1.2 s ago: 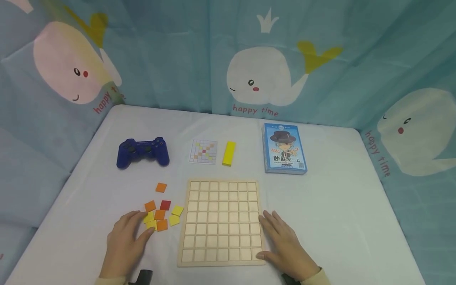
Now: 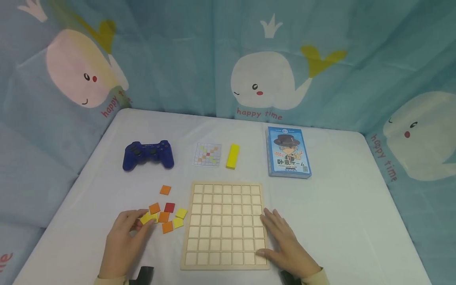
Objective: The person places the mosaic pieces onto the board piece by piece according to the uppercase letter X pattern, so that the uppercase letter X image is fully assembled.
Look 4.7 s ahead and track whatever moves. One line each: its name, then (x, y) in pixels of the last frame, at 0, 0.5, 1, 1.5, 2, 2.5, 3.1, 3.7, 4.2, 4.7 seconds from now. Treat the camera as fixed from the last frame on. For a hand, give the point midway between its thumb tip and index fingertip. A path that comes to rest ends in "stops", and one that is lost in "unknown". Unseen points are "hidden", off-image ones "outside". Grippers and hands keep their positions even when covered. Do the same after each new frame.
yellow square tile: (146, 219) (197, 205) (206, 200) stops
yellow square tile: (154, 217) (154, 217) (154, 217) (154, 217) (154, 217) (154, 218) (154, 219) (157, 226) (163, 214) (231, 197)
left hand: (147, 220) (195, 206) (206, 202) (204, 201) (202, 201) (167, 210) (151, 230) (151, 229) (159, 218) (228, 200)
right hand: (255, 236) (256, 223) stops

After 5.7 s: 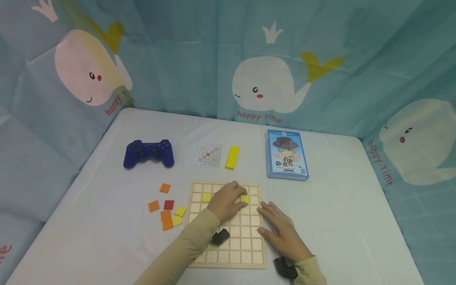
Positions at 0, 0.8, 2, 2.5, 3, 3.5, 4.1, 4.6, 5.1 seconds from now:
orange square tile: (153, 206) (153, 206) (161, 204) (211, 206) (214, 208) stops
left hand: (243, 200) (210, 202) (156, 206) (206, 208) (210, 210) (211, 210) (209, 209) (167, 186) (161, 192)
right hand: (255, 221) (254, 221) (255, 221) (255, 221) (255, 221) (255, 221) (247, 208) stops

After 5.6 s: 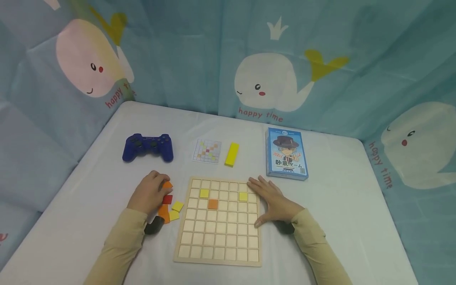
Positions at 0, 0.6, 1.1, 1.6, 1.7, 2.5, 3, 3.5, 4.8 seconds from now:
orange square tile: (167, 186) (213, 189) (230, 205) stops
red square tile: (167, 199) (167, 199) (167, 199) (167, 199) (167, 199) (167, 199) (167, 199) (167, 200) (223, 214)
left hand: (164, 186) (211, 190) (230, 207) (232, 211) (232, 211) (208, 203) (163, 201) (163, 200) (218, 221)

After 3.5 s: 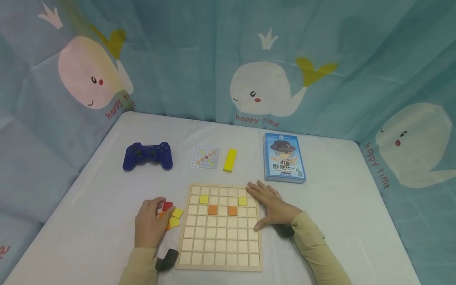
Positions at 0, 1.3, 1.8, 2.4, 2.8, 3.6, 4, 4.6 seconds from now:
red square tile: (167, 207) (222, 218) stops
left hand: (163, 206) (218, 225) (219, 225) (220, 226) (195, 223) (154, 219) stops

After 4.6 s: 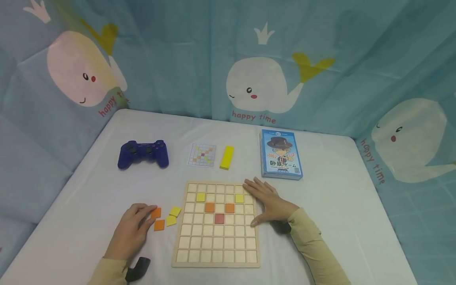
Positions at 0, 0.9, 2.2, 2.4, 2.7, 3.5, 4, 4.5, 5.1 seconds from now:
orange square tile: (156, 213) (194, 220) (208, 230) stops
orange square tile: (159, 225) (159, 225) (159, 225) (159, 225) (159, 225) (159, 226) (163, 217) (213, 218) (228, 229)
left hand: (148, 216) (188, 226) (203, 235) (199, 232) (167, 220) (153, 229) (157, 222) (210, 222) (226, 232)

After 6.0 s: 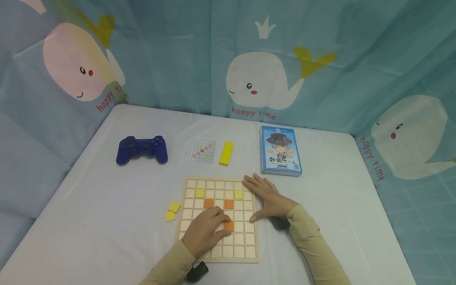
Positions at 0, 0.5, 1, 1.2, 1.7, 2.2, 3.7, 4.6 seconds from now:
yellow square tile: (170, 216) (170, 216) (170, 216) (170, 216) (170, 215) (168, 220) (195, 237) (195, 237)
left hand: (226, 230) (220, 228) (171, 220) (163, 221) (163, 219) (160, 223) (189, 242) (164, 215)

